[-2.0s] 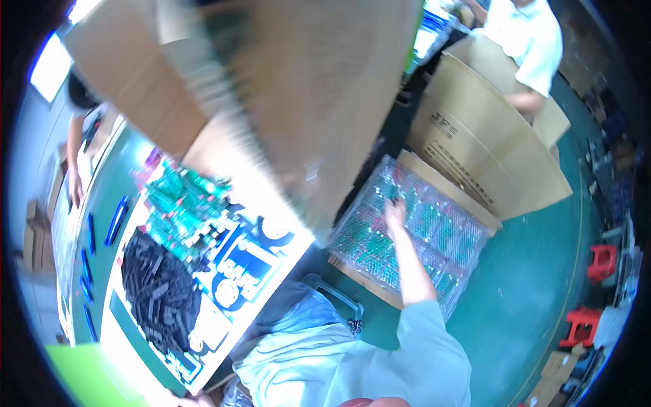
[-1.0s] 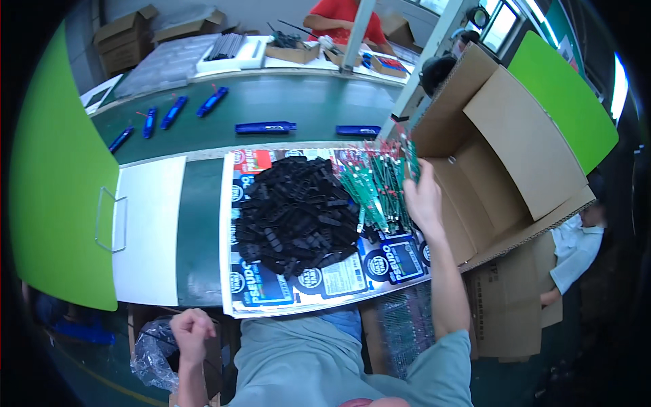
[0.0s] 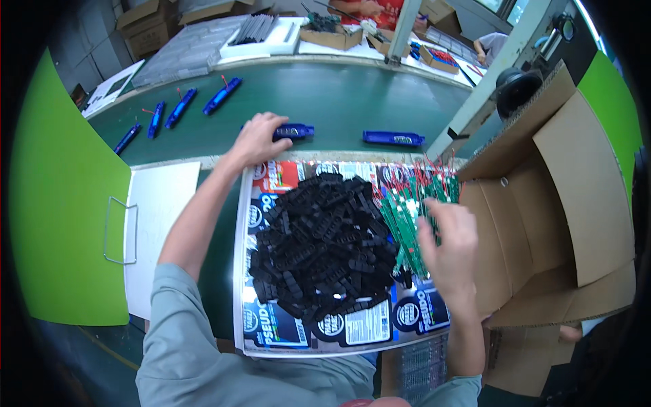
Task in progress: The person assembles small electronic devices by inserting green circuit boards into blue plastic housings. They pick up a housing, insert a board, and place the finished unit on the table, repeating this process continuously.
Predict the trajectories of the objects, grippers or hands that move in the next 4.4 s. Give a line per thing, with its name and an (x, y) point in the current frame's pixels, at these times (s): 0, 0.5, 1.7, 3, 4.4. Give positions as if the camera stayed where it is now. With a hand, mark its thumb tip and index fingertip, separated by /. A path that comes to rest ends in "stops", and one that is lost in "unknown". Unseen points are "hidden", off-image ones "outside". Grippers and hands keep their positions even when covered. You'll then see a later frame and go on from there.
blue plastic housing: (285, 131) (278, 130) (367, 162) (360, 167) (364, 169)
black button strip: hidden hidden (359, 160) (363, 165) (373, 157)
green circuit board with wires: hidden hidden hidden (479, 234) (354, 178)
left hand: (286, 143)/(284, 120) (276, 138)/(274, 119) (350, 172)/(355, 161) (353, 175)/(362, 162) (352, 163)/(371, 149)
right hand: (422, 224)/(429, 202) (365, 221)/(364, 211) (377, 156)/(393, 133) (478, 219)/(486, 211) (383, 170)/(390, 150)

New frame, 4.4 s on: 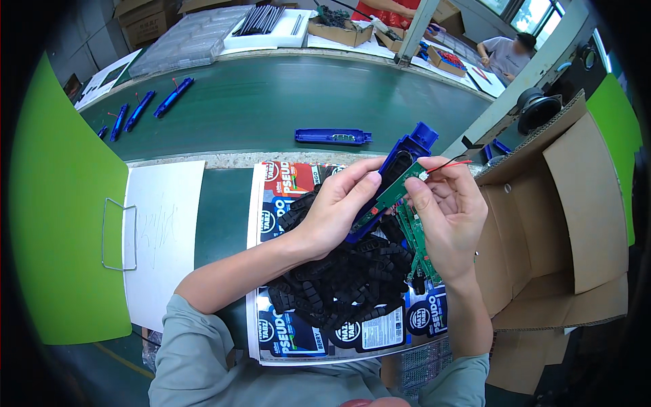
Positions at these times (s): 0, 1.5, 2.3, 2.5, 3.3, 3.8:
blue plastic housing: (392, 181) (410, 179) (352, 92) (372, 109) (324, 120) (324, 120)
blue plastic housing: (333, 136) (333, 136) (333, 136) (333, 136) (290, 133) (338, 142)
green circuit board with wires: (390, 195) (406, 181) (353, 90) (372, 106) (325, 119) (325, 119)
left hand: (378, 174)/(394, 158) (383, 190)/(392, 164) (335, 100)/(333, 93) (355, 116)/(354, 109) (272, 148)/(272, 124) (345, 144)/(334, 127)
right hand: (411, 183)/(419, 163) (394, 178)/(414, 150) (401, 267)/(409, 249) (397, 266)/(405, 247) (363, 205)/(362, 196) (361, 213)/(355, 207)

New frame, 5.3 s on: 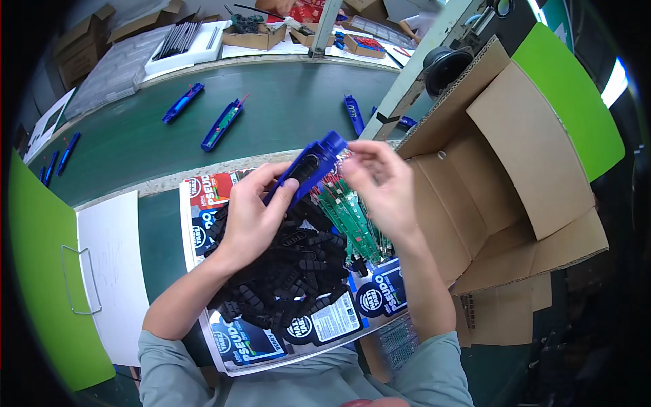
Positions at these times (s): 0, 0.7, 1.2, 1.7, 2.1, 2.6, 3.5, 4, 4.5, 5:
blue plastic housing: (305, 171) (301, 171) (309, 184) (317, 186) (315, 186) (318, 187) (324, 183) (290, 171) (256, 117) (252, 122)
black button strip: (304, 170) (302, 169) (315, 171) (319, 171) (317, 170) (318, 169) hidden hidden hidden hidden
green circuit board with wires: hidden (401, 200) (362, 198) (328, 195) (322, 196) (320, 196) (322, 183) (291, 166) (256, 113) (252, 116)
left hand: (293, 183)/(296, 167) (295, 181)/(298, 167) (304, 182)/(312, 167) (304, 180)/(317, 164) (302, 179)/(317, 164) (301, 178)/(317, 164) (309, 200)/(316, 172) (284, 176)/(290, 154) (252, 118)/(252, 108) (254, 116)/(251, 112)
right hand: (340, 168)/(348, 148) (398, 179)/(401, 172) (386, 172)/(389, 146) (341, 176)/(348, 155) (333, 180)/(335, 160) (330, 178)/(330, 161) (322, 177)/(332, 164) (340, 201)/(350, 175) (325, 286)/(328, 281) (327, 288)/(329, 284)

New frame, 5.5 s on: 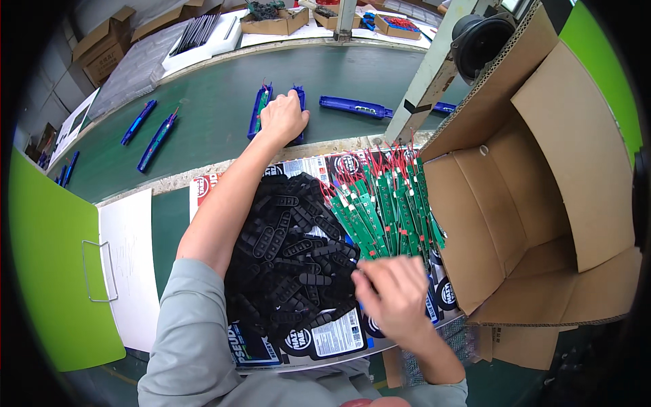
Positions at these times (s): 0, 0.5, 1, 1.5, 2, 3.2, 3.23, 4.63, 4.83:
blue plastic housing: (298, 112) (276, 107) (192, 208) (124, 224) (134, 206) (235, 206) (228, 203) (247, 203) (257, 214)
black button strip: hidden hidden hidden hidden (284, 235) (308, 170) (303, 167) (302, 163) (313, 174)
green circuit board with wires: hidden hidden (363, 203) (340, 208) hidden hidden hidden hidden hidden
green circuit board with wires: hidden hidden hidden hidden hidden hidden hidden (378, 209) (321, 214)
left hand: (305, 112)/(290, 104) (291, 106)/(295, 106) (289, 184)/(297, 148) (268, 161)/(276, 132) (265, 160)/(273, 132) (295, 190)/(301, 170) (293, 187)/(299, 168) (291, 178)/(311, 165) (288, 180)/(317, 166)
right hand: (359, 276)/(364, 265) (361, 222)/(359, 218) (394, 175)/(403, 146) (339, 217)/(338, 196) (296, 239)/(287, 222) (358, 177)/(370, 156) (352, 191)/(364, 173) (412, 178)/(420, 151) (359, 192)/(372, 160)

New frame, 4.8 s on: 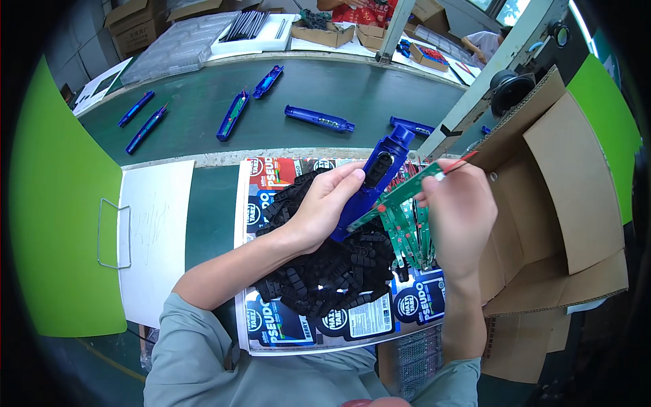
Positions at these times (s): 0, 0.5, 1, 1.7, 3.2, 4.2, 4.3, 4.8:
blue plastic housing: (373, 181) (377, 182) (386, 194) (327, 131) (255, 112) stops
blue plastic housing: (319, 119) (319, 119) (319, 119) (319, 119) (263, 122) (380, 171) (384, 175) (397, 171)
black button strip: hidden hidden hidden hidden hidden (402, 178) (390, 176) (387, 169)
green circuit board with wires: (395, 196) (377, 197) (384, 193) (329, 122) (256, 111) stops
left hand: (363, 169)/(380, 164) (366, 174)/(382, 165) (372, 186)/(385, 172) (328, 135)/(335, 123) (268, 130)/(271, 114) (366, 179)/(374, 146) (369, 184)/(379, 151) (368, 181)/(373, 162)
right hand: (428, 182)/(438, 162) (398, 187)/(404, 167) (394, 184)/(414, 159) (378, 179)/(393, 156) (347, 193)/(350, 186) (412, 178)/(414, 168) (406, 174)/(410, 164) (391, 170)/(428, 135)

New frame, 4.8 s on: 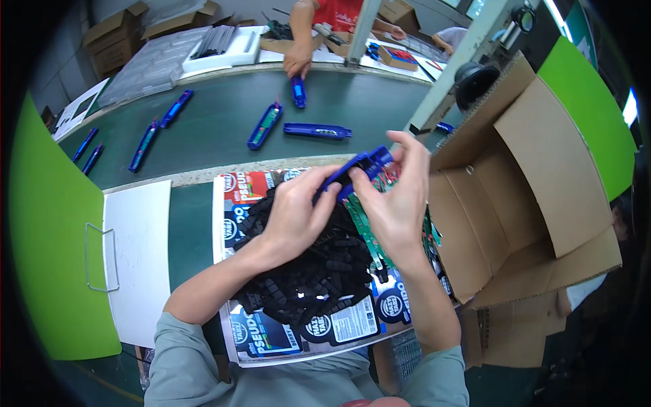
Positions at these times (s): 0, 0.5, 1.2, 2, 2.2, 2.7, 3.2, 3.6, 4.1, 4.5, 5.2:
blue plastic housing: (351, 175) (349, 176) (342, 182) (340, 195) (338, 195) (347, 200) (362, 195) (339, 129) (336, 121) (319, 122) (319, 122)
blue plastic housing: (317, 131) (317, 131) (317, 131) (317, 131) (317, 131) (317, 131) (317, 131) (317, 131) (317, 131) (317, 131) (249, 123)
black button strip: (353, 173) (338, 171) (346, 178) (358, 177) (358, 177) hidden hidden hidden hidden hidden hidden
green circuit board with wires: hidden hidden (445, 217) (343, 206) (340, 206) (346, 201) (358, 194) (340, 126) (338, 117) (320, 121) (320, 121)
left hand: (335, 186)/(339, 168) (333, 182)/(339, 163) (339, 191)/(345, 175) (341, 183)/(355, 167) (341, 182)/(355, 166) (345, 191)/(358, 172) (348, 206)/(354, 178) (329, 133)/(332, 122) (328, 122)/(328, 118) (304, 120)/(304, 112) (235, 124)/(235, 121)
right hand: (358, 174)/(392, 136) (437, 200)/(437, 197) (456, 202)/(457, 195) (376, 188)/(383, 169) (370, 190)/(376, 172) (371, 189)/(380, 167) (360, 187)/(376, 164) (355, 240)/(362, 217) (360, 279)/(364, 261) (359, 273)/(363, 256) (338, 227)/(334, 215)

